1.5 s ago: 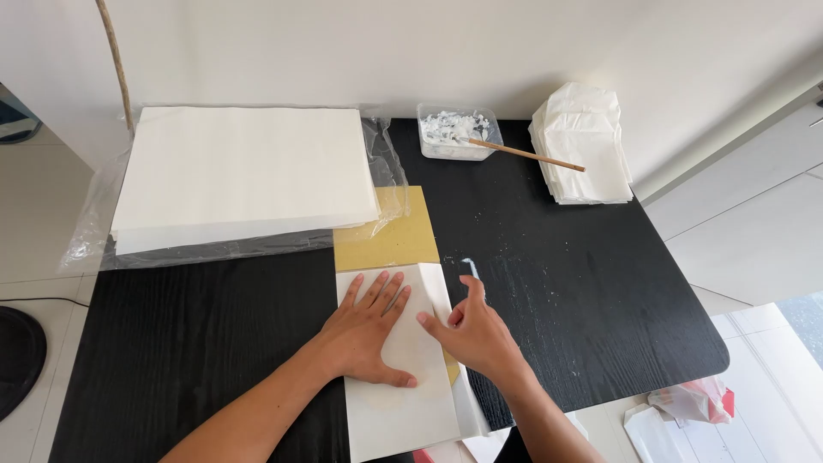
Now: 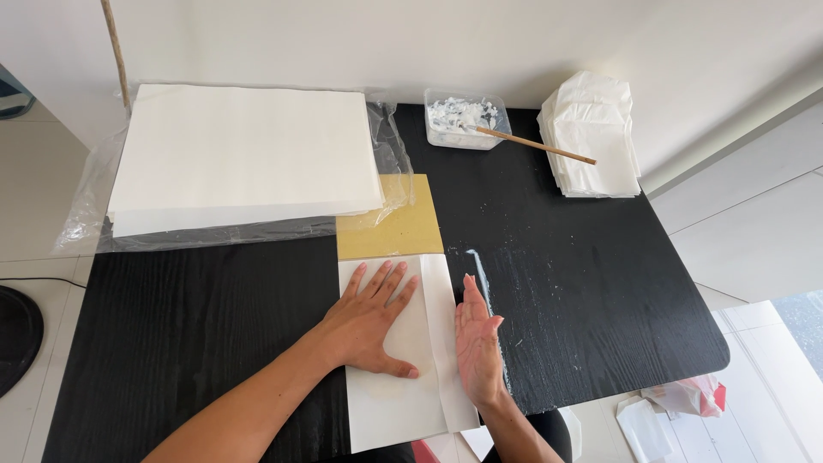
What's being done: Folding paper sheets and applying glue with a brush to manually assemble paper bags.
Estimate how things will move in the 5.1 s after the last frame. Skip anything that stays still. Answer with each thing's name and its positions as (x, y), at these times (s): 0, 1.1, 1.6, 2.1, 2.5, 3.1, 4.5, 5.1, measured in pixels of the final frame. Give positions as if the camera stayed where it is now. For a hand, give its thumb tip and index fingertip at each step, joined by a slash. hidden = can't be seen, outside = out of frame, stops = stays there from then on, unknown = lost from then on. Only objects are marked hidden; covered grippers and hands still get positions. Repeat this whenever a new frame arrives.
left hand: (420, 377)/(418, 279) (425, 381)/(427, 292) (427, 383)/(427, 294) (416, 379)/(426, 288) (421, 365)/(427, 289) (433, 326)/(419, 268) (363, 376)/(365, 342) outside/(368, 361)
right hand: (501, 319)/(472, 278) (490, 266)/(445, 251) (450, 261)/(437, 244) (441, 386)/(459, 319) (443, 427)/(457, 352) (435, 382)/(431, 329) (471, 380)/(459, 352) (466, 456)/(462, 374)

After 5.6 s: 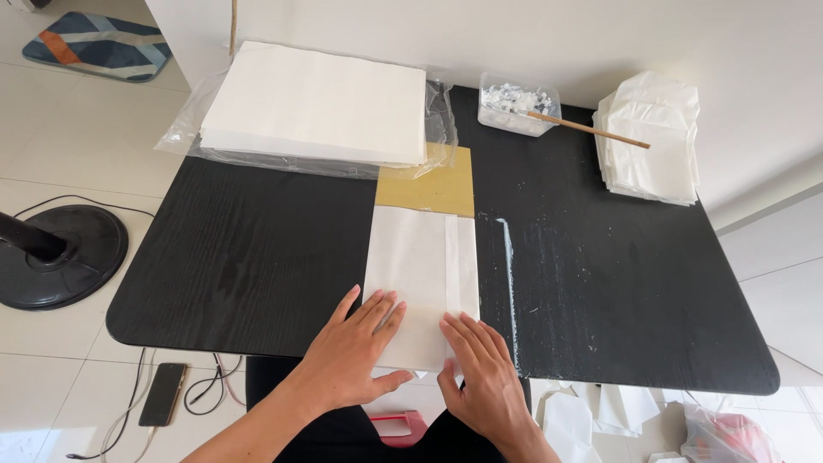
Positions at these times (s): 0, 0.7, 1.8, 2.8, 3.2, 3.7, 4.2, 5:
left hand: (414, 376)/(406, 304) (422, 386)/(404, 312) (387, 325)/(414, 296) (399, 301)/(396, 262) (395, 304)/(403, 310) (411, 304)/(426, 299) (406, 304)/(443, 283) (420, 304)/(435, 293)
right hand: (451, 361)/(442, 322) (454, 364)/(449, 322) (461, 339)/(454, 293) (469, 312)/(467, 287) (465, 310)/(463, 292) (467, 312)/(460, 294) (464, 315)/(459, 286) (459, 318)/(462, 289)

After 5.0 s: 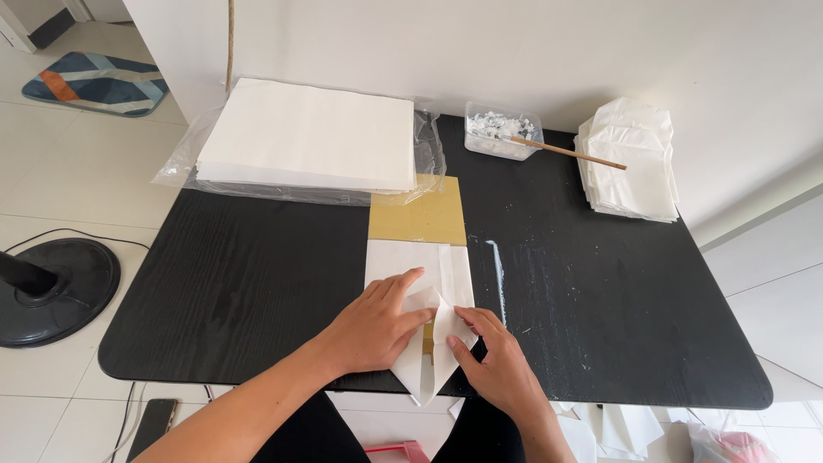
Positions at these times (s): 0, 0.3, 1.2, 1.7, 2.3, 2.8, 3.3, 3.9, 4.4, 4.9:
left hand: (414, 327)/(429, 315) (423, 323)/(445, 315) (404, 323)/(421, 309) (406, 321)/(430, 304) (405, 320)/(420, 302) (408, 323)/(414, 290) (410, 322)/(420, 286) (410, 322)/(420, 291) (408, 322)/(411, 292) (406, 324)/(413, 290)
right hand: (453, 340)/(455, 311) (454, 337)/(454, 311) (451, 338)/(444, 309) (452, 337)/(449, 308) (452, 338)/(442, 307) (449, 329)/(431, 300) (441, 317)/(425, 288) (443, 325)/(435, 295) (434, 318)/(423, 291) (432, 315)/(419, 285)

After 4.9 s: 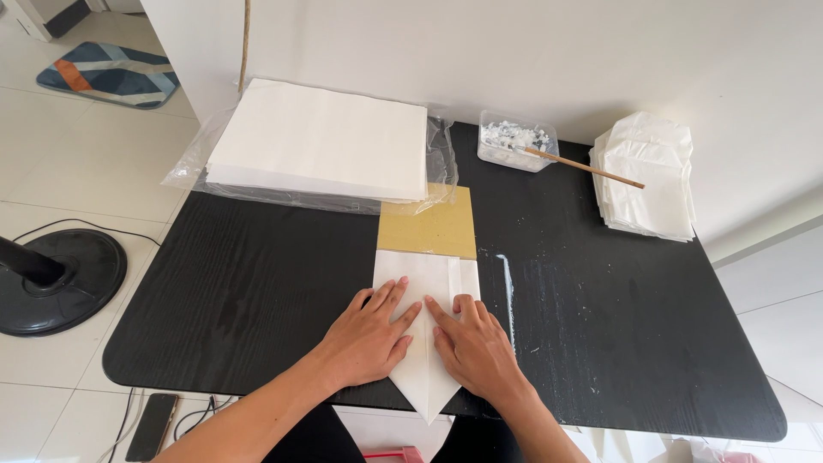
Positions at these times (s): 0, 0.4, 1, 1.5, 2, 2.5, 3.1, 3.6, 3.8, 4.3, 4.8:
white paper sheet folded into a bag: (426, 323) (426, 324) (428, 310) (430, 310) (425, 332) (425, 338) (427, 345) stops
yellow cardboard template: (427, 224) (427, 226) (429, 213) (430, 213) (430, 230) (426, 236) stops
left hand: (412, 337)/(421, 302) (410, 359)/(415, 327) (411, 363)/(414, 311) (434, 390)/(415, 310) (413, 414)/(415, 353) (408, 410)/(396, 410) (404, 419)/(409, 406) (408, 420)/(419, 405) (409, 414)/(414, 405) (409, 413)/(420, 389) (407, 430)/(416, 403)
right hand: (440, 329)/(427, 298) (443, 332)/(432, 298) (463, 349)/(461, 322) (431, 384)/(455, 322) (413, 437)/(421, 374) (439, 413)/(425, 394) (423, 438)/(436, 399) (428, 420)/(448, 375) (421, 419)/(443, 371) (422, 415)/(443, 364) (425, 418)/(438, 405)

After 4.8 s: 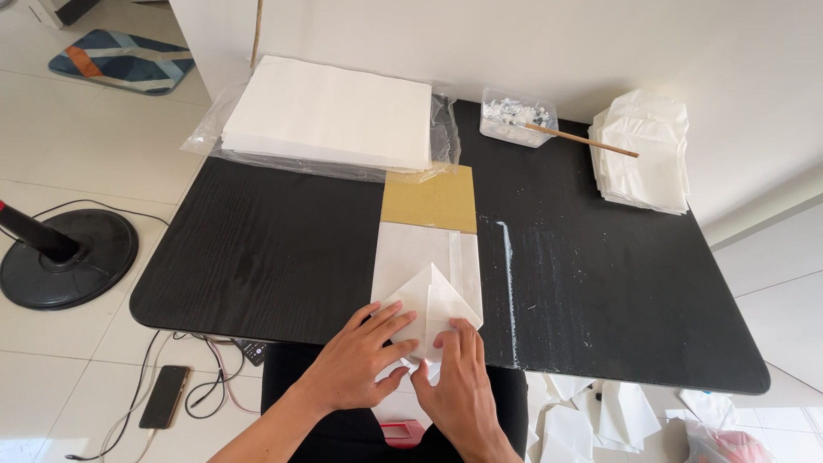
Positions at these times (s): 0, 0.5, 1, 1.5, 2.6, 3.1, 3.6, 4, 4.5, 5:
left hand: (408, 370)/(416, 346) (401, 372)/(416, 352) (404, 369)/(411, 355) (404, 368)/(415, 349) (412, 372)/(422, 329) (408, 356)/(430, 331) (417, 348)/(402, 345) (418, 333)/(412, 328) (404, 363)/(400, 348) (393, 352)/(391, 353)
right hand: (424, 363)/(436, 349) (423, 366)/(434, 364) (427, 365)/(436, 364) (424, 364)/(438, 362) (422, 362)/(430, 361) (438, 375)/(421, 350) (439, 344)/(429, 334) (446, 339)/(444, 324) (446, 362)/(445, 350) (455, 364)/(447, 356)

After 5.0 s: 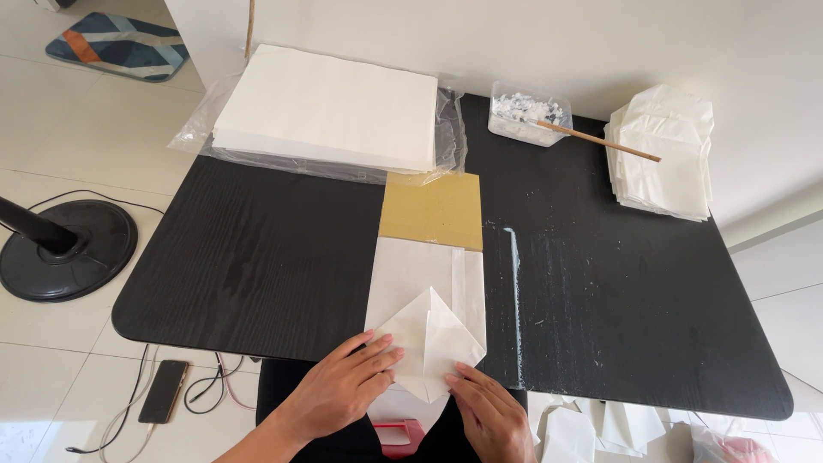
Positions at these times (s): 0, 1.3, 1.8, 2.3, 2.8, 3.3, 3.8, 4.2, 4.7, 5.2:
left hand: (391, 376)/(389, 376) (422, 339)/(410, 286) (413, 314)/(406, 311) (404, 315)/(411, 306) (408, 320)/(419, 320) (413, 320)/(418, 319) (410, 337)/(421, 333) (399, 362)/(421, 351) (398, 395)/(422, 350) (425, 350)/(420, 338)
right hand: (457, 389)/(449, 380) (428, 340)/(459, 312) (447, 323)/(449, 323) (450, 326)/(445, 319) (455, 330)/(448, 327) (450, 331)/(445, 328) (444, 348)/(437, 344) (450, 363)/(430, 358) (457, 401)/(424, 357) (436, 355)/(437, 345)

